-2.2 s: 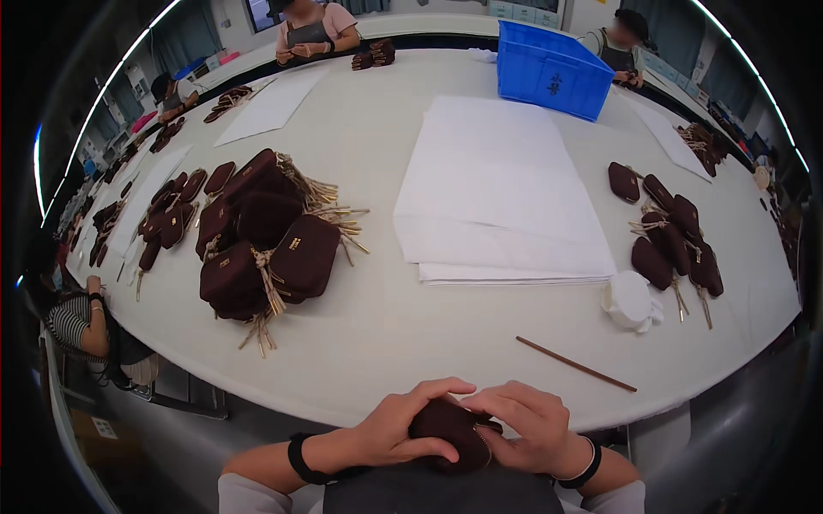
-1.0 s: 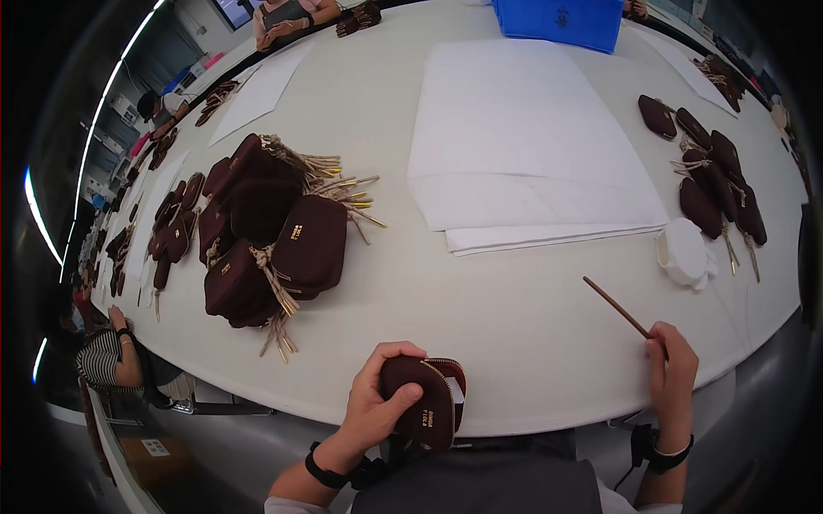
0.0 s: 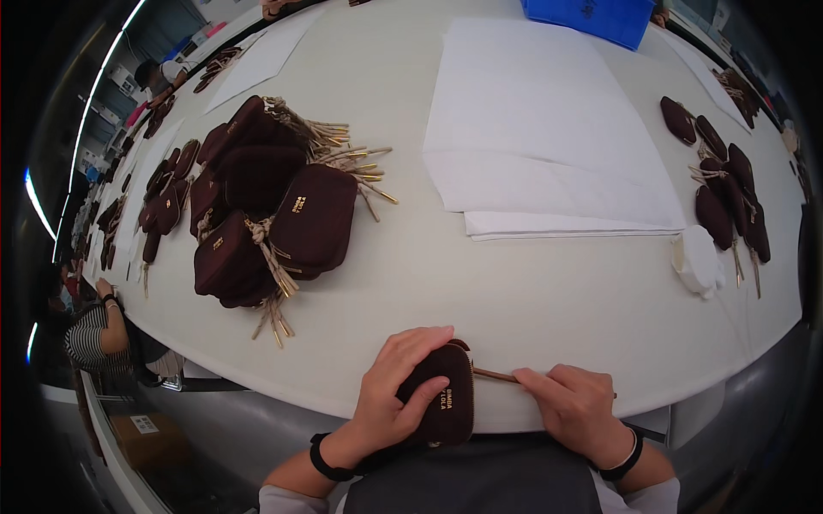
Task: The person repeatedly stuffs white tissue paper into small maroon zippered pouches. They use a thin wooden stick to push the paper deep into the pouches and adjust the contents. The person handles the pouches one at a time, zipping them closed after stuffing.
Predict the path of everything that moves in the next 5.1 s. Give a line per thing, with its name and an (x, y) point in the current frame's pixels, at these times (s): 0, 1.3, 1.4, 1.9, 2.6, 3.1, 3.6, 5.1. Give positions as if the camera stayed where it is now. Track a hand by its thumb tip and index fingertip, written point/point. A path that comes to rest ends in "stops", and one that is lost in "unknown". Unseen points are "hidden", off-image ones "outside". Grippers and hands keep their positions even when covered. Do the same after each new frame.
maroon zippered pouch: (441, 394) (430, 384) (429, 385) (434, 381) (445, 428) (404, 387) (423, 406) (440, 390)
thin wooden stick: (512, 378) (517, 383) (513, 379) (506, 379) (544, 421) (529, 397) (522, 422) (506, 394)
left hand: (442, 374)/(451, 339) (436, 384)/(418, 331) (437, 385)/(420, 335) (454, 391)/(421, 347) (445, 421)/(463, 393) (421, 404)/(437, 399) (439, 427)/(461, 422) (468, 405)/(451, 322)
right hand: (536, 386)/(523, 374) (546, 385)/(539, 374) (543, 386)/(536, 373) (528, 376)/(519, 367) (554, 407)/(540, 410) (572, 391)/(564, 387) (552, 409)/(542, 408) (518, 387)/(514, 382)

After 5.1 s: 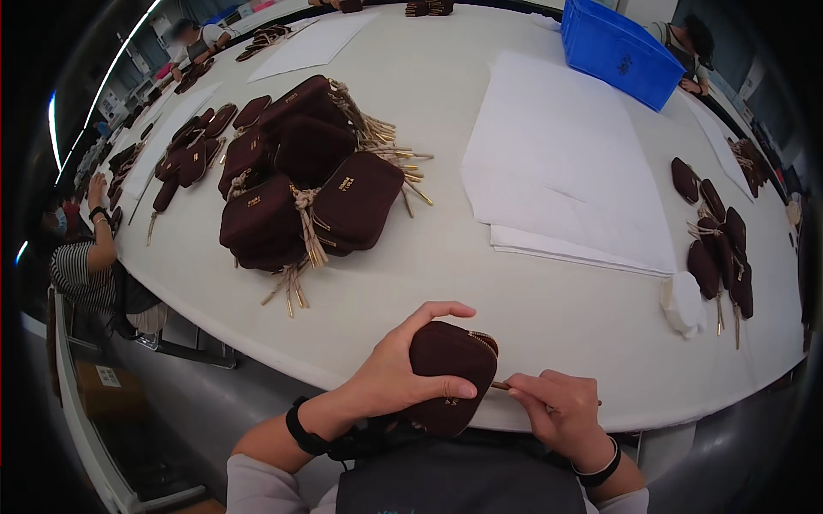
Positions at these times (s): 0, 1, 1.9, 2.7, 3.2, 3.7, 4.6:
maroon zippered pouch: (450, 375) (470, 369) (454, 342) (441, 338) (454, 338) (437, 341) (444, 347)
thin wooden stick: (508, 387) (550, 385) (498, 375) (502, 383) (492, 392) (508, 382) (521, 356)
left hand: (476, 392)/(467, 315) (486, 408)/(471, 305) (449, 351)/(472, 310) (380, 357)/(427, 289) (465, 363)/(485, 324) (375, 302)/(421, 268) (452, 369)/(453, 314)
right hand: (516, 386)/(513, 380) (555, 388)/(554, 383) (518, 384)/(514, 377) (523, 387)/(521, 381) (511, 398)/(508, 389) (538, 385)/(539, 380) (520, 357)/(524, 354)

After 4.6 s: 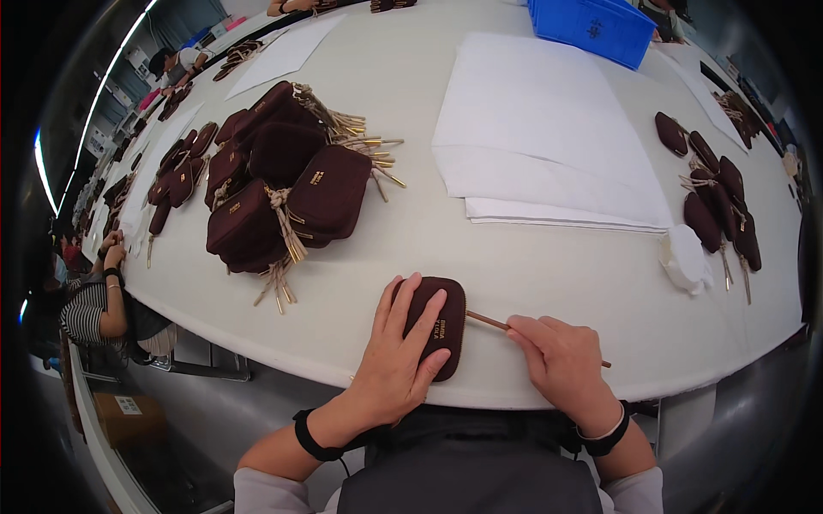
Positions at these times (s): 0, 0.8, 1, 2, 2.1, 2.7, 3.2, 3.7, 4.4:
maroon zippered pouch: (431, 328) (390, 387) (387, 357) (449, 312) (454, 317) (459, 339) stops
thin wooden stick: (511, 329) (488, 392) (519, 368) (617, 243) (617, 243) (617, 243) (617, 243) (617, 272) (698, 262)
left hand: (442, 350)/(436, 293) (368, 393)/(336, 349) (355, 368)/(324, 322) (435, 342)/(415, 271) (428, 338)/(418, 280) (440, 328)/(433, 313) (440, 322)/(433, 300) (474, 351)/(465, 315) (443, 372)/(474, 363)
right hand: (512, 331)/(515, 327) (518, 385)/(516, 372) (519, 372)/(516, 361) (480, 315)/(481, 282) (480, 314)/(480, 289) (485, 326)/(485, 307) (580, 284)/(585, 250) (629, 286)/(621, 265) (665, 253)/(639, 238)

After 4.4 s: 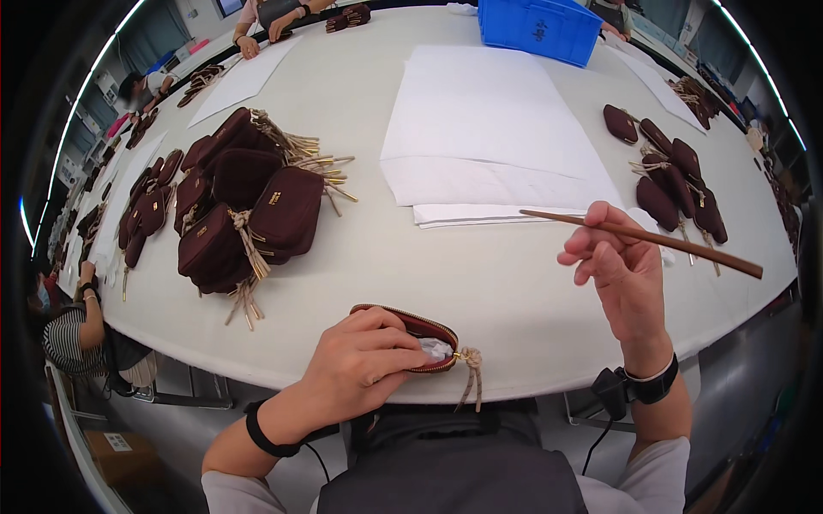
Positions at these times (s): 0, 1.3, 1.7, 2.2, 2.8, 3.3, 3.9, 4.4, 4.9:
maroon zippered pouch: (414, 339) (445, 365) (443, 391) (440, 393) (420, 350) (441, 353) (436, 363) (434, 355) (417, 317)
thin wooden stick: (639, 235) (501, 289) (486, 315) (482, 317) (495, 303) (522, 289) (517, 287) (509, 277) (597, 208)
left hand: (406, 371)/(432, 359) (457, 350)/(456, 335) (465, 360)/(454, 354) (465, 355)/(457, 350) (428, 416)/(384, 315) (431, 395)/(396, 307) (429, 360)/(420, 330) (443, 333)/(430, 324) (410, 273)/(413, 289)
right hand: (605, 232)/(578, 222) (537, 194)/(520, 210) (528, 230)/(511, 254) (524, 235)/(506, 257) (547, 216)/(533, 233) (548, 198)/(540, 213) (543, 189)/(539, 206) (550, 183)/(542, 200) (673, 193)/(657, 191)

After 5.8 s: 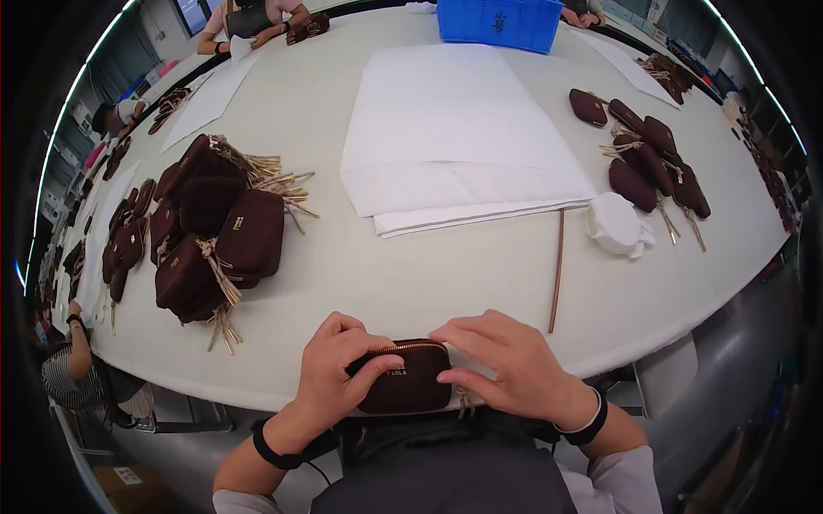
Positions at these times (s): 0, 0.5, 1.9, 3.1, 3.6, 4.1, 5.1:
maroon zippered pouch: (404, 377) (406, 385) (401, 365) (399, 371) (402, 387) (409, 417) (394, 410)
white tissue paper sheet: (457, 126) (457, 126) (457, 126) (444, 117) (436, 132) (380, 239) (380, 251)
left hand: (400, 366)/(390, 348) (375, 380)/(376, 353) (373, 356)/(373, 354) (371, 353)/(371, 352) (389, 386)/(375, 368) (390, 416)/(384, 396) (380, 401)/(375, 396)
right hand: (455, 366)/(449, 331) (445, 367)/(448, 363) (468, 174)/(454, 154) (468, 155)/(464, 157) (450, 143)/(459, 153) (378, 377)/(393, 364) (396, 384)/(397, 382)

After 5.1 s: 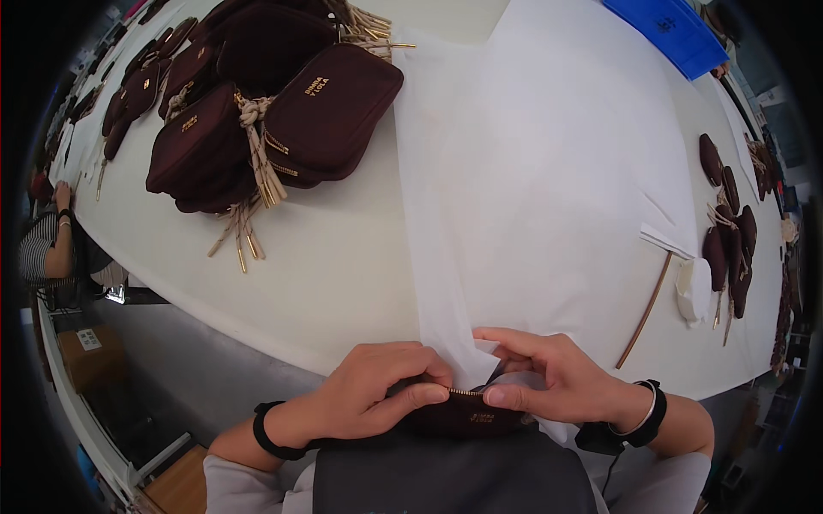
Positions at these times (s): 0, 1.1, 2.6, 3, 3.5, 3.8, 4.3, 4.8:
maroon zippered pouch: (463, 412) (437, 412) (492, 414) (491, 421) (501, 437) (517, 430) (490, 431) (494, 432)
white tissue paper sheet: (521, 212) (511, 218) (557, 238) (565, 242) (610, 279) (633, 280) (632, 306) (666, 316)
left hand: (447, 396)/(440, 386) (447, 403)/(444, 384) (481, 435)/(496, 390) (477, 444)/(494, 414) (486, 465)/(475, 444) (509, 444)/(521, 420) (451, 424)/(459, 399) (450, 417)/(466, 407)
right hand: (485, 390)/(471, 375) (438, 452)/(487, 420) (526, 419)/(528, 399) (516, 427)/(524, 406) (515, 432)/(518, 416) (539, 430)/(537, 416) (533, 436)/(531, 430) (534, 436)/(544, 422)

